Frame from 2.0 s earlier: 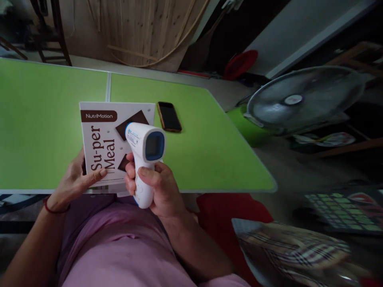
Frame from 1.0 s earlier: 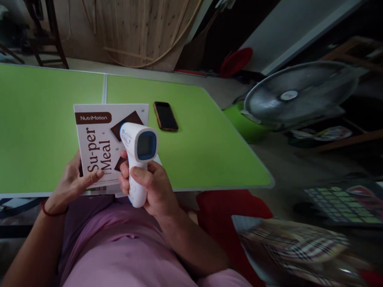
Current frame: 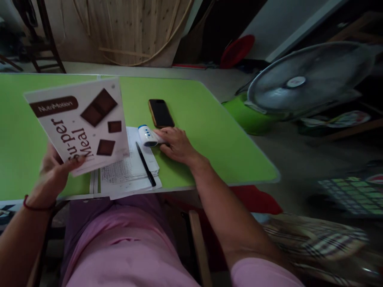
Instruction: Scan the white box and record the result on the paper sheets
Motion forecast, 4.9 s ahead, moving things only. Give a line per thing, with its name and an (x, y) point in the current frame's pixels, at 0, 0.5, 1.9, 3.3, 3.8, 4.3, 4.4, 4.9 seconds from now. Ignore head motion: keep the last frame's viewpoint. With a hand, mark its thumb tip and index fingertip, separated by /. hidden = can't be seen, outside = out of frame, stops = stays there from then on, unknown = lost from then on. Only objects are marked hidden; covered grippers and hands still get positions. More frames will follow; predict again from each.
white NutriMotion Super Meal box: (84, 126) (86, 115) (92, 114) stops
black pen: (146, 165) (146, 165) (163, 159) stops
left hand: (91, 155)/(77, 138) (91, 142)/(71, 120) (129, 187)/(139, 173) stops
right hand: (161, 145)/(152, 132) (161, 142)/(155, 131) (143, 159)/(144, 160) stops

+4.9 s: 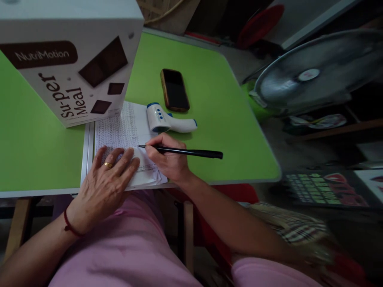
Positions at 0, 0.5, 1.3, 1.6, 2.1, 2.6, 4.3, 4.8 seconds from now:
white NutriMotion Super Meal box: (78, 72) (78, 72) (78, 72) (78, 72) (78, 72) (78, 72) (96, 122) (99, 120)
black pen: (181, 151) (184, 152) (186, 152) (185, 151) (182, 151) (164, 160) (157, 152) (157, 152)
left hand: (126, 178)/(138, 163) (126, 178)/(138, 163) (126, 177)/(138, 162) (125, 177)/(139, 162) (125, 178)/(138, 162) (125, 178)/(138, 162) (80, 151)/(80, 134) (85, 161)/(81, 138)
right hand: (149, 146)/(147, 150) (150, 145)/(149, 151) (151, 146)/(151, 151) (151, 145)/(149, 149) (150, 145)/(148, 150) (155, 146)/(143, 144) (154, 152)/(150, 143) unknown

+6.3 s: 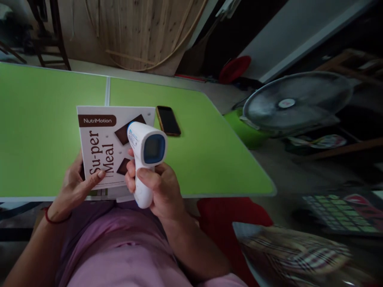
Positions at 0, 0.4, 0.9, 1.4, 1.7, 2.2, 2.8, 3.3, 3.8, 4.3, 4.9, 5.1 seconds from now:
white NutriMotion Super Meal box: (117, 145) (116, 145) (116, 145) (115, 146) (116, 146) (104, 130) (107, 112) stops
white and blue infrared thermometer scanner: (145, 157) (145, 157) (145, 156) (156, 157) (174, 132) (159, 141) (165, 142) stops
black pen: (158, 163) (158, 163) (158, 163) (158, 163) (158, 163) (158, 163) (158, 163) (151, 156) (164, 156) (177, 161) (174, 166) (174, 166)
left hand: (107, 169)/(102, 154) (107, 170)/(102, 156) (107, 170)/(102, 156) (108, 169)/(101, 156) (109, 168)/(101, 155) (101, 156)/(89, 139) (97, 140)/(74, 117) (149, 201)/(143, 174) (137, 192)/(145, 177) (133, 188)/(145, 176) (135, 189)/(145, 177) (136, 189)/(146, 176)
right hand: (133, 170)/(132, 169) (134, 168)/(132, 174) (135, 169)/(132, 174) (149, 171)/(144, 179) (168, 144)/(168, 129) (164, 148)/(158, 136) (169, 148)/(160, 138) (151, 158)/(140, 148) (157, 168)/(160, 143) (150, 162)/(150, 160) (149, 163)/(151, 167) (149, 164)/(151, 167)

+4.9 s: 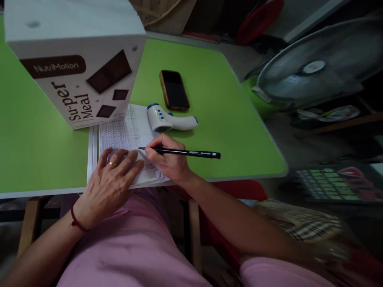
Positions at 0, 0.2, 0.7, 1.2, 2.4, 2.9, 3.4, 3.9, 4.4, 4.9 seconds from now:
black pen: (180, 152) (179, 152) (182, 152) (182, 152) (184, 152) (186, 151) (191, 151) (184, 151) (189, 152) (160, 155)
right hand: (147, 148)/(149, 152) (147, 148)/(149, 152) (147, 147)/(150, 152) (148, 148)/(151, 152) (149, 147)/(152, 152) (152, 146)/(154, 150) (154, 146)/(156, 150) (151, 146)/(153, 151) (153, 144)/(154, 147) (156, 141)/(141, 135)

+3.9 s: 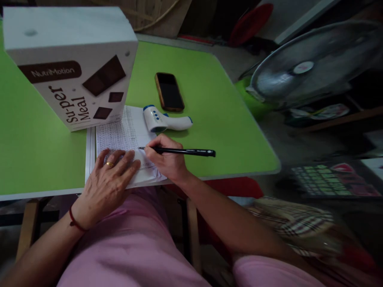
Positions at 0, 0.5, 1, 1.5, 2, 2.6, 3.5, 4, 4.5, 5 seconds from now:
white NutriMotion Super Meal box: (80, 81) (80, 81) (80, 81) (80, 81) (76, 83) (87, 125) (97, 127) stops
white and blue infrared thermometer scanner: (163, 121) (163, 121) (163, 121) (163, 121) (163, 121) (163, 121) (199, 128) (139, 145) (138, 146) (136, 146)
black pen: (178, 151) (182, 151) (156, 155) (146, 150) (153, 144) stops
left hand: (128, 178)/(139, 164) (128, 177)/(139, 164) (127, 177)/(138, 164) (130, 183)/(140, 168) (79, 112)/(57, 85) (74, 143)/(75, 135) (85, 157)/(85, 143) (85, 157)/(84, 145) stops
right hand: (147, 147)/(149, 151) (149, 144)/(150, 148) (152, 141)/(137, 136) (148, 154)/(146, 154) (142, 147)/(139, 145) (142, 147)/(140, 143) (167, 154)/(162, 136) (117, 159)/(119, 165) (117, 159)/(118, 161) (112, 160)/(116, 161)

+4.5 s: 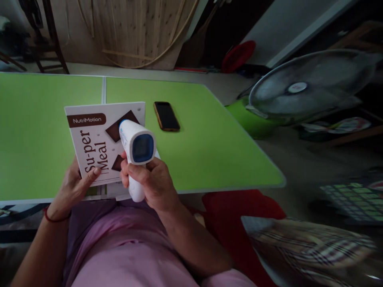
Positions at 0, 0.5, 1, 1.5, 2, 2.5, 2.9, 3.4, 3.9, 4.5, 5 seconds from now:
white NutriMotion Super Meal box: (108, 143) (108, 143) (107, 142) (107, 143) (93, 113) (97, 115) stops
white and blue infrared thermometer scanner: (137, 155) (135, 154) (136, 154) (161, 138) (159, 137) (160, 137) stops
black pen: (150, 156) (150, 156) (150, 156) (150, 156) (150, 156) (150, 156) (145, 149) (158, 154) (166, 162) (161, 164) (163, 162)
left hand: (100, 166)/(99, 159) (101, 166)/(100, 158) (100, 166)/(98, 158) (103, 168)/(98, 155) (96, 135)/(85, 123) (86, 148)/(51, 117) (145, 195)/(137, 169) (133, 186)/(140, 175) stops
right hand: (124, 164)/(124, 168) (120, 165)/(123, 167) (125, 165)/(126, 169) (164, 145)/(158, 136) (164, 145)/(157, 131) (166, 144)/(158, 133) (148, 152)/(140, 143) (165, 154)/(155, 152) (151, 165)/(152, 165) stops

